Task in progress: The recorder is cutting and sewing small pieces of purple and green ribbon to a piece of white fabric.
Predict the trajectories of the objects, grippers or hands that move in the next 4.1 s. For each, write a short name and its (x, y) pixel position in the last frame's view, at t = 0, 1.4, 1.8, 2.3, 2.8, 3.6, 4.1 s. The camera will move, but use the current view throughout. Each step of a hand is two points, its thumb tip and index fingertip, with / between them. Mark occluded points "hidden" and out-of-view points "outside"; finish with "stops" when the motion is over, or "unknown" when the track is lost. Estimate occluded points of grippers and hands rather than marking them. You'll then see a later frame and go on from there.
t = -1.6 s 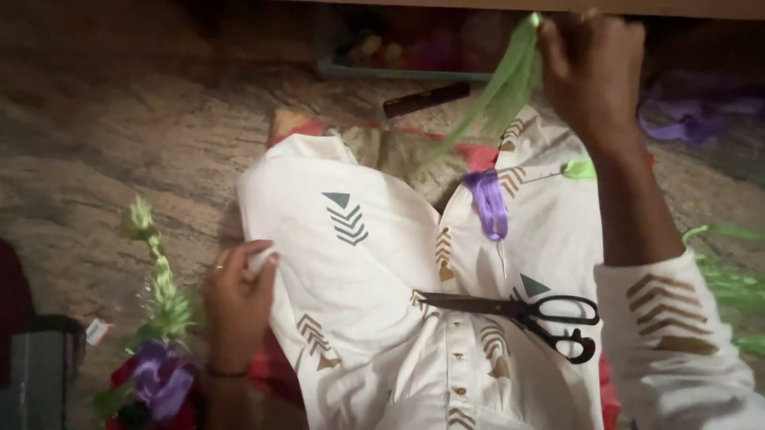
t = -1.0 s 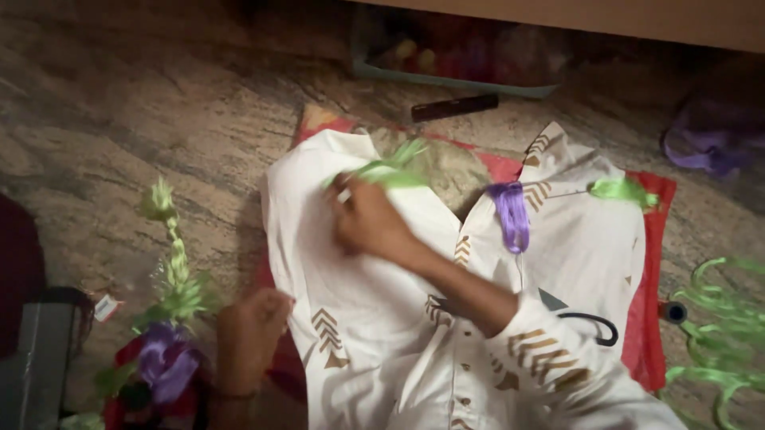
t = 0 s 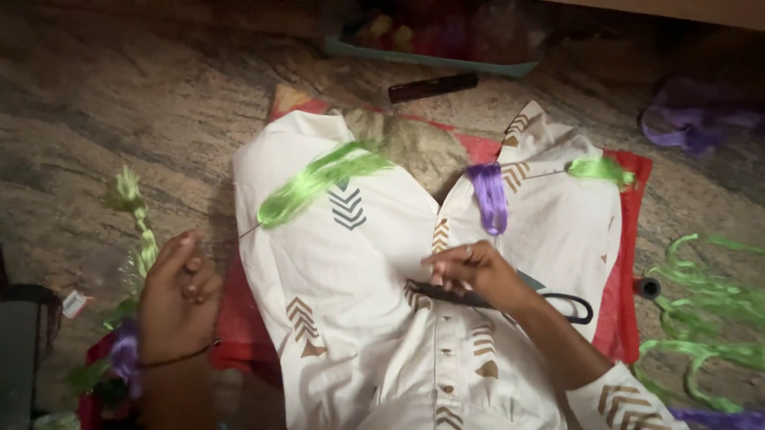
thin gold thread: (416, 263) (385, 256) (382, 262) (378, 263) (367, 275) (379, 276) (398, 266)
left hand: (185, 238)/(194, 235) (297, 273)/(298, 265) (285, 279)/(287, 272) (258, 291)/(256, 283) (251, 290)/(250, 280) (363, 273)/(364, 251) (401, 270)/(402, 246)
right hand: (438, 271)/(425, 271) (411, 259)/(409, 256) (407, 262)/(404, 259) (400, 260)/(398, 255) (388, 278)/(383, 272) (399, 277)/(396, 278) (405, 270)/(401, 270)

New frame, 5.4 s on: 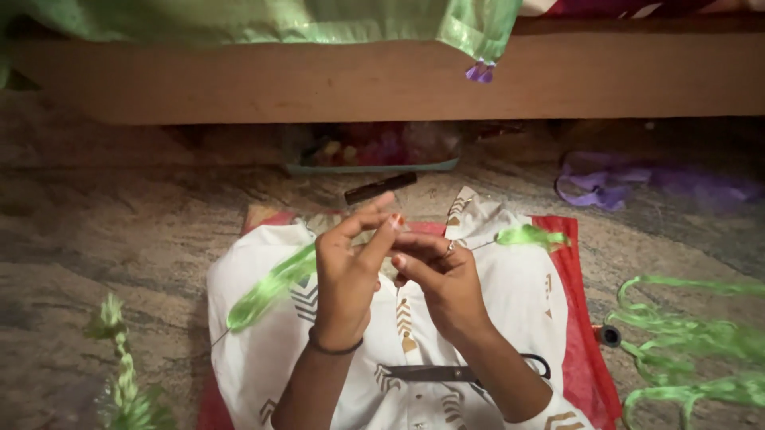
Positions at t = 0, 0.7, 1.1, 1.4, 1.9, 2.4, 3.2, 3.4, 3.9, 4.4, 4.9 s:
black-handled scissors: (461, 374) (461, 374) (461, 374) (461, 374) (461, 374) (461, 374) (476, 356) (481, 349) (442, 330) (406, 332) (418, 333)
thin gold thread: (398, 233) (393, 204) (398, 211) (400, 221) (391, 229) (386, 235) hidden hidden hidden hidden hidden
left hand: (388, 222)/(395, 219) (374, 194)/(384, 198) (380, 198)/(391, 204) (384, 197)/(399, 195) (381, 194)/(395, 191) (375, 193)/(388, 189) (295, 218)/(299, 211) (254, 282)/(257, 273) (213, 355)/(214, 349) (203, 386)/(201, 381) (208, 390)/(206, 384)
right hand: (404, 262)/(397, 240) (396, 237)/(392, 222) (399, 250)/(395, 249) (402, 267)/(401, 268) (391, 294)/(392, 293) (388, 303)/(391, 304) (505, 383)/(493, 370) (523, 387)/(502, 365) (493, 355)/(470, 383) (458, 328)/(440, 381) (478, 334)/(460, 379)

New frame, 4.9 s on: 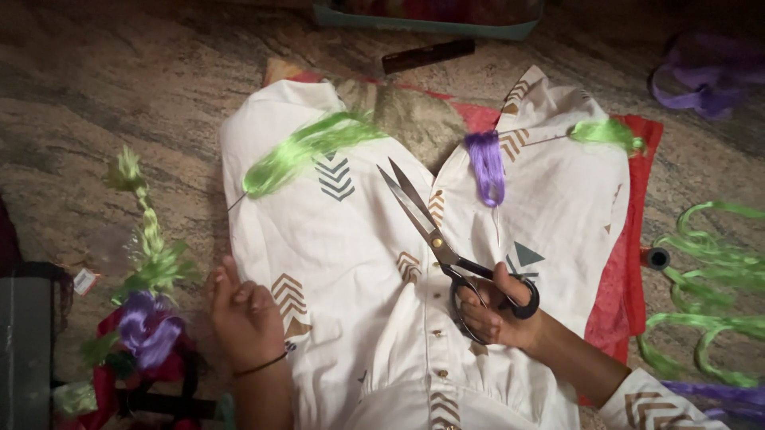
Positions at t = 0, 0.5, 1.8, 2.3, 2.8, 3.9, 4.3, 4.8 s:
black-handled scissors: (443, 252) (473, 240) (498, 317) (465, 342) stops
thin gold thread: hidden hidden hidden (332, 218) (316, 224) hidden hidden hidden
left hand: (223, 276)/(221, 271) (224, 211)/(227, 202) (263, 222)/(263, 218) (309, 222)/(312, 219) (278, 231)/(282, 228) (223, 276)/(219, 269) (232, 178)/(222, 162) outside
right hand: (507, 262)/(479, 303) (534, 278)/(497, 309) (534, 358)/(520, 324) (363, 222)/(358, 209) (349, 229)/(343, 217) unknown

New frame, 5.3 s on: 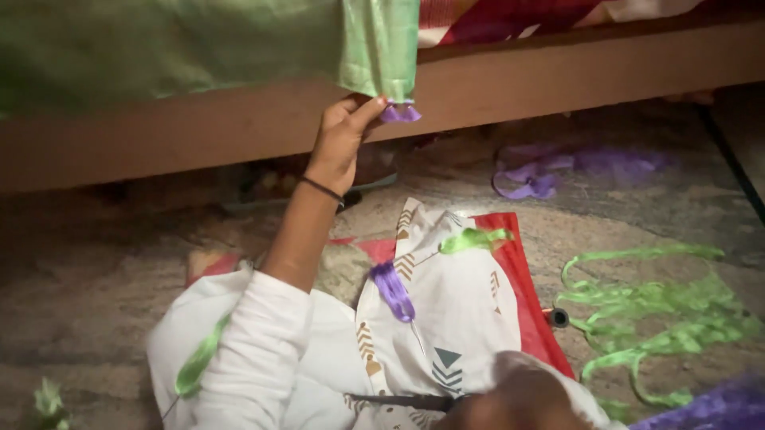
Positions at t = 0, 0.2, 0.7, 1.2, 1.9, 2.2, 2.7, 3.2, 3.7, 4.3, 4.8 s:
short green thread bundle on a needle: (473, 240) (473, 240) (473, 240) (473, 240) (473, 240) (473, 240) (476, 254) (494, 219) (492, 230) (444, 298) (425, 232)
purple thread bundle on a needle: (393, 291) (393, 291) (393, 291) (393, 291) (393, 291) (393, 291) (393, 291) (403, 269) (338, 338) stops
left hand: (381, 103)/(387, 106) (382, 108)/(389, 106) (388, 105)/(405, 109) (385, 108)/(396, 111) (397, 117)/(404, 119) (389, 111)/(401, 119) (380, 116)/(410, 124) (422, 327)/(422, 328) (307, 408)/(324, 391) (442, 239)/(443, 212) (427, 170)/(423, 165)
right hand: (498, 427)/(496, 429) (499, 393)/(499, 403) (545, 384)/(525, 378) (438, 258)/(433, 250) (437, 332)/(436, 333) (434, 299)/(427, 294) (449, 275)/(440, 272) (511, 215)/(511, 210) (525, 198)/(525, 193) (454, 212)/(459, 203) (437, 130)/(433, 133)

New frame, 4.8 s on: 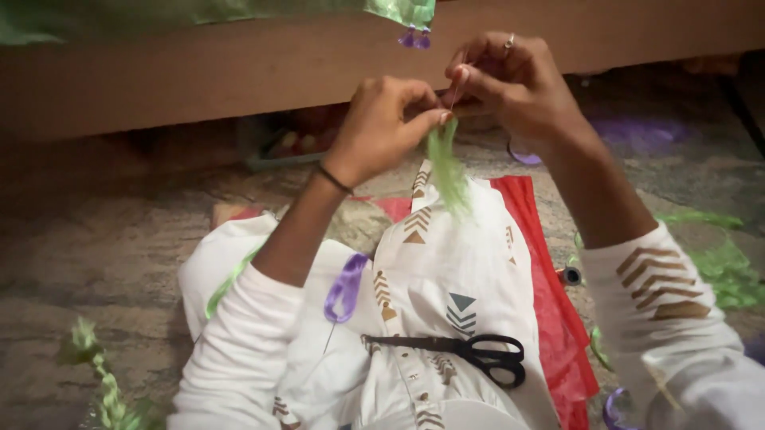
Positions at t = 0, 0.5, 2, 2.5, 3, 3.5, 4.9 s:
short green thread bundle on a needle: (446, 165) (436, 172) (307, 123) (373, 65) (578, 143) (519, 202) (505, 222)
dark comb: (349, 160) (349, 160) (349, 160) (463, 157) (622, 153) (522, 193) (536, 222)
left hand: (446, 113)/(441, 110) (435, 119)/(438, 113) (299, 161)/(309, 161) (381, 169)/(389, 165) (478, 212)/(483, 212) (424, 252)/(431, 252) (405, 252)/(406, 244)
right hand: (459, 68)/(454, 72) (459, 65)/(455, 76) (380, 208)/(377, 200) (402, 194)/(396, 179) (585, 208)/(582, 204) (507, 218)/(505, 215) (521, 230)/(517, 213)

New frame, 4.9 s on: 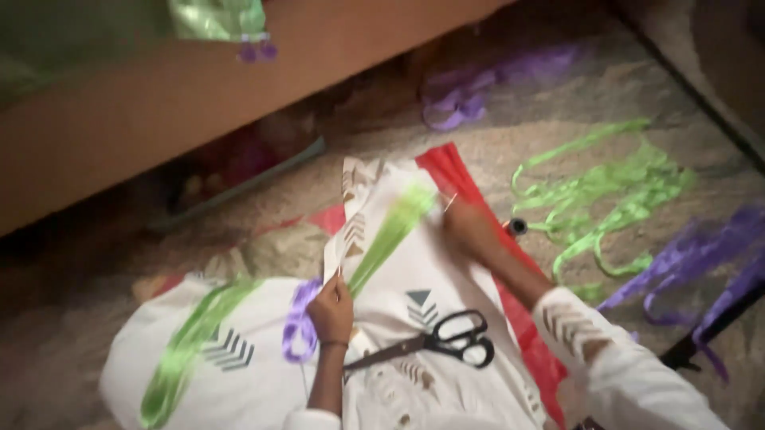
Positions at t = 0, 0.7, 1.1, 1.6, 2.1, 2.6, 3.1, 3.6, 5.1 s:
dark comb: (430, 221) (477, 176) (417, 211) (380, 262) (424, 186) (423, 198) (410, 199) (421, 184) (431, 148)
right hand: (446, 217)/(438, 201) (446, 234)/(447, 231) (432, 216)/(432, 215) (419, 242)/(412, 239) (436, 222)/(435, 223) (439, 205)/(444, 200) (435, 221)/(433, 208) (440, 209)/(437, 202) (431, 190)/(435, 184)

